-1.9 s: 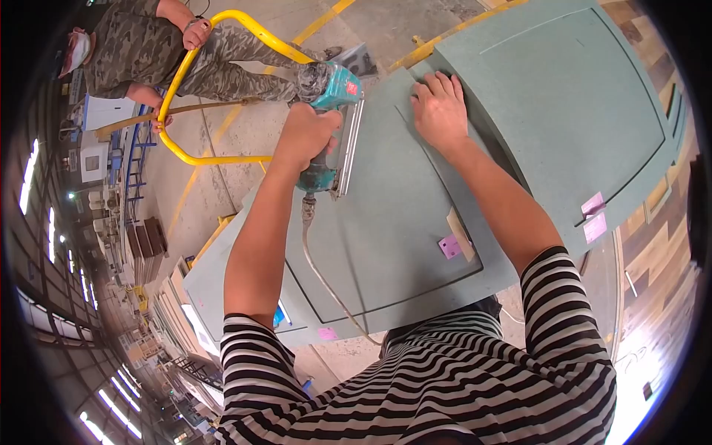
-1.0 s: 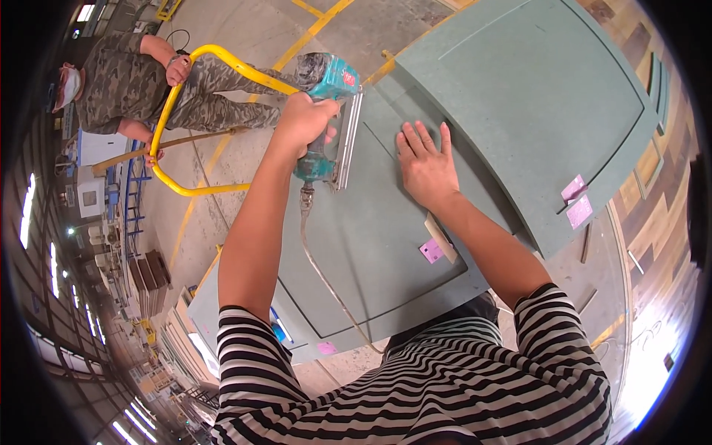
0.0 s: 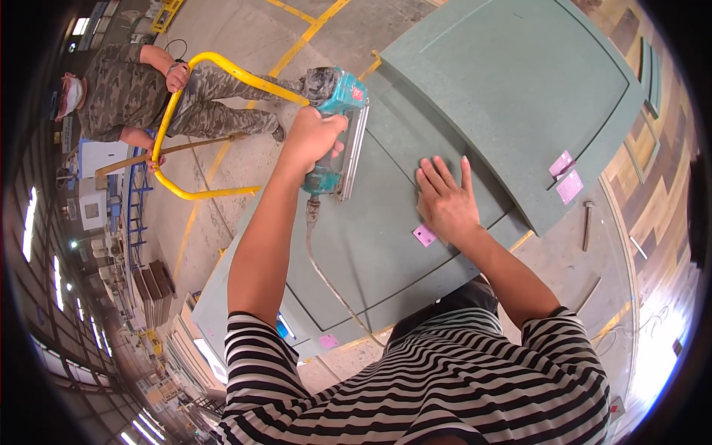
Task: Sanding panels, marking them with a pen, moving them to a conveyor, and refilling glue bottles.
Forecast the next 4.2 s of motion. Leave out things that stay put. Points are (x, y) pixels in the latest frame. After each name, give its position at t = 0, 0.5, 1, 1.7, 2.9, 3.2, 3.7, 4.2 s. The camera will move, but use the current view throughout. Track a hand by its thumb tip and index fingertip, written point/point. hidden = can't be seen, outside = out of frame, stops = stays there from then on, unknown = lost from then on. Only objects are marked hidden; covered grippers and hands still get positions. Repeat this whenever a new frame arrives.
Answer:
teal pneumatic nail gun: (336, 128) (344, 150) (359, 146) (377, 183) (409, 227) (414, 240) (430, 250) (447, 263)
left hand: (343, 121)/(340, 131) (349, 146)/(344, 157) (370, 143)/(364, 151) (384, 181)/(378, 190) (415, 227)/(403, 239) (420, 244)/(409, 249) (434, 258)/(424, 258) (446, 270)/(437, 270)
right hand: (426, 193)/(421, 170) (427, 193)/(422, 169) (454, 219)/(449, 199) (467, 241)/(463, 221) (478, 263)/(478, 245) (479, 272)/(481, 258) (482, 275)/(484, 261) (485, 276)/(487, 263)

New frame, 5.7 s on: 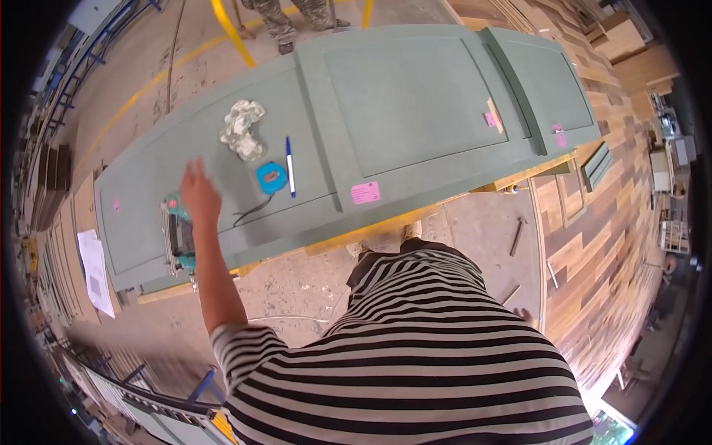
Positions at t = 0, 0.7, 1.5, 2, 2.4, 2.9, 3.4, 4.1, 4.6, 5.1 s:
crumpled white rag: (244, 129) (324, 180) (301, 39) (460, 25) (480, 52) (539, 181) (270, 147) (237, 175) stops
green framed door panel: (409, 106) (409, 106) (409, 106) (409, 106) (409, 106) (409, 106) (409, 106) (417, 106) (400, 103) (487, 111)
left hand: (210, 187)/(200, 165) (323, 190)/(312, 192) (308, 37)/(301, 39) (462, 22)/(455, 17) (480, 56)/(480, 54) (538, 182)/(531, 174) (291, 167)/(259, 153) (327, 160)/(307, 152) (268, 144)/(260, 161) (360, 177)/(344, 196)
right hand: (528, 310)/(536, 309) (497, 249)/(501, 239) (491, 159)/(492, 144) (495, 150)/(497, 137) (483, 174)/(483, 163) (479, 211)/(481, 204) (500, 197)/(498, 198) (498, 127)/(502, 121) (496, 106)/(487, 117) (555, 116)/(545, 132)

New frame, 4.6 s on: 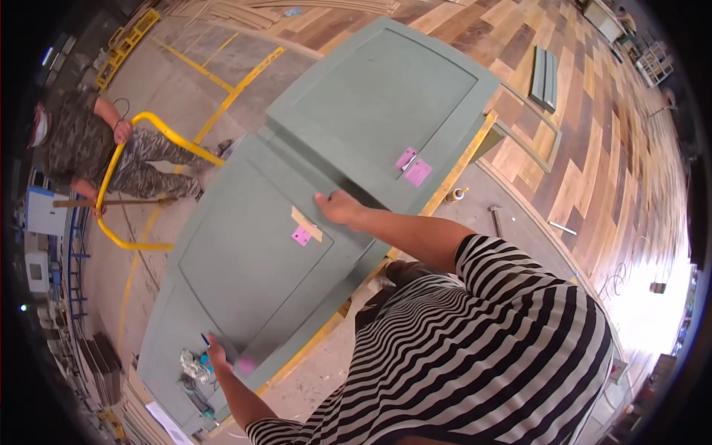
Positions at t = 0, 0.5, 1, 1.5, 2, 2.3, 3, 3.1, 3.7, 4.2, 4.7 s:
green framed door panel: (254, 256) (285, 243) (375, 118) (393, 87) (386, 90) (384, 94) (381, 94) (379, 104) (358, 171) hidden hidden
left hand: (207, 334)/(216, 340) (239, 358)/(253, 360) (299, 251)/(315, 259) (328, 189)/(336, 205) (348, 162)/(320, 181) (345, 164)/(334, 177) (353, 152)/(320, 164) (353, 158)/(320, 168) (415, 393)/(415, 390) (456, 383)/(456, 378) (443, 427)/(444, 422)
right hand: (316, 199)/(327, 206) (369, 160)/(383, 181) (448, 64)/(453, 81) (450, 50)/(454, 58) (426, 54)/(428, 50) (426, 53)/(430, 50) (429, 48)/(433, 40) (424, 48)/(430, 33) (347, 315)/(343, 319) (308, 430)/(303, 421) (322, 424)/(321, 422)

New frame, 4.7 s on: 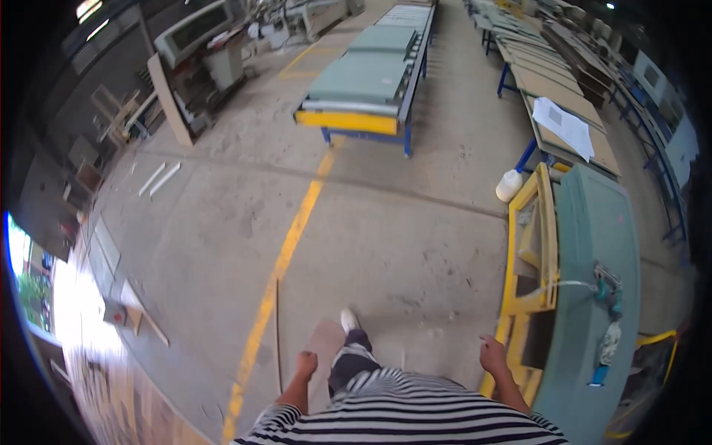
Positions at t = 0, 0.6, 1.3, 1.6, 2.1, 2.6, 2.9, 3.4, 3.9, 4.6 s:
plain green panel: (359, 79) (359, 79) (359, 79) (359, 79) (361, 82) (346, 40) (344, 39) (355, 35) (361, 8) (364, 7)
left hand: (313, 355)/(315, 358) (306, 239)/(308, 243) (298, 136)/(298, 141) (311, 88)/(310, 91) (330, 79)/(327, 84) (301, 62)/(300, 64) (308, 66)/(306, 62) (333, 80)/(332, 74) (359, 23)/(358, 12) (362, 21)/(362, 11)
right hand: (481, 343)/(480, 339) (428, 270)/(430, 280) (418, 127)/(417, 128) (410, 109)/(412, 113) (412, 88)/(416, 96) (398, 38)/(397, 46) (394, 28)/(389, 37) (369, 29)/(377, 25) (361, 9)/(370, 6) (366, 6)/(372, 5)

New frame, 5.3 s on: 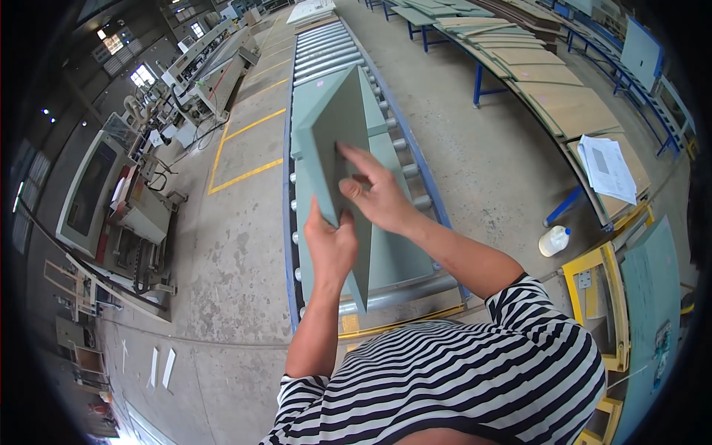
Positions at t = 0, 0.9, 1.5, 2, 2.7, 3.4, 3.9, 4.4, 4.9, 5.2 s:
plain green panel: (339, 161) (307, 272) (402, 310) (470, 398) outside hidden hidden hidden hidden hidden
left hand: (345, 214)/(338, 193) (301, 386)/(275, 367) (288, 268)/(291, 264) (431, 299)/(419, 296) outside unknown
right hand: (343, 185)/(346, 147) (382, 184)/(371, 202) (510, 297)/(500, 318) outside outside unknown

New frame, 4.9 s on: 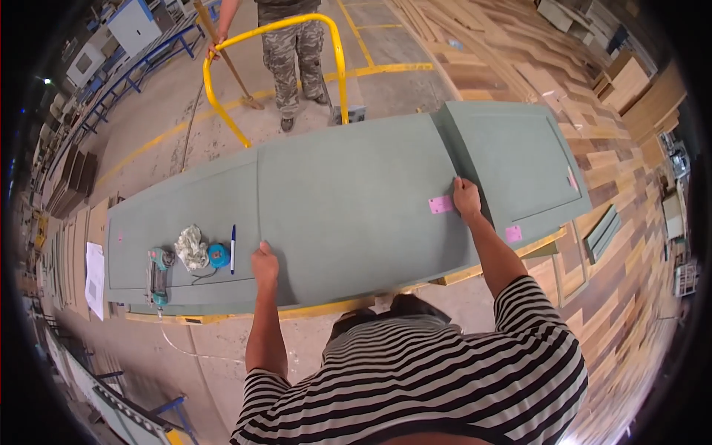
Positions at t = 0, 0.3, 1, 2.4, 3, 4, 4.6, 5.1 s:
plain green panel: (358, 209) (361, 203) (365, 187) stops
left hand: (264, 241)/(272, 254) (258, 237)/(255, 245) (414, 221)/(412, 219) (431, 204)/(425, 207) stops
right hand: (458, 177)/(457, 186) (454, 172)/(456, 178) (455, 222)/(458, 213) (455, 223)/(459, 216) unknown

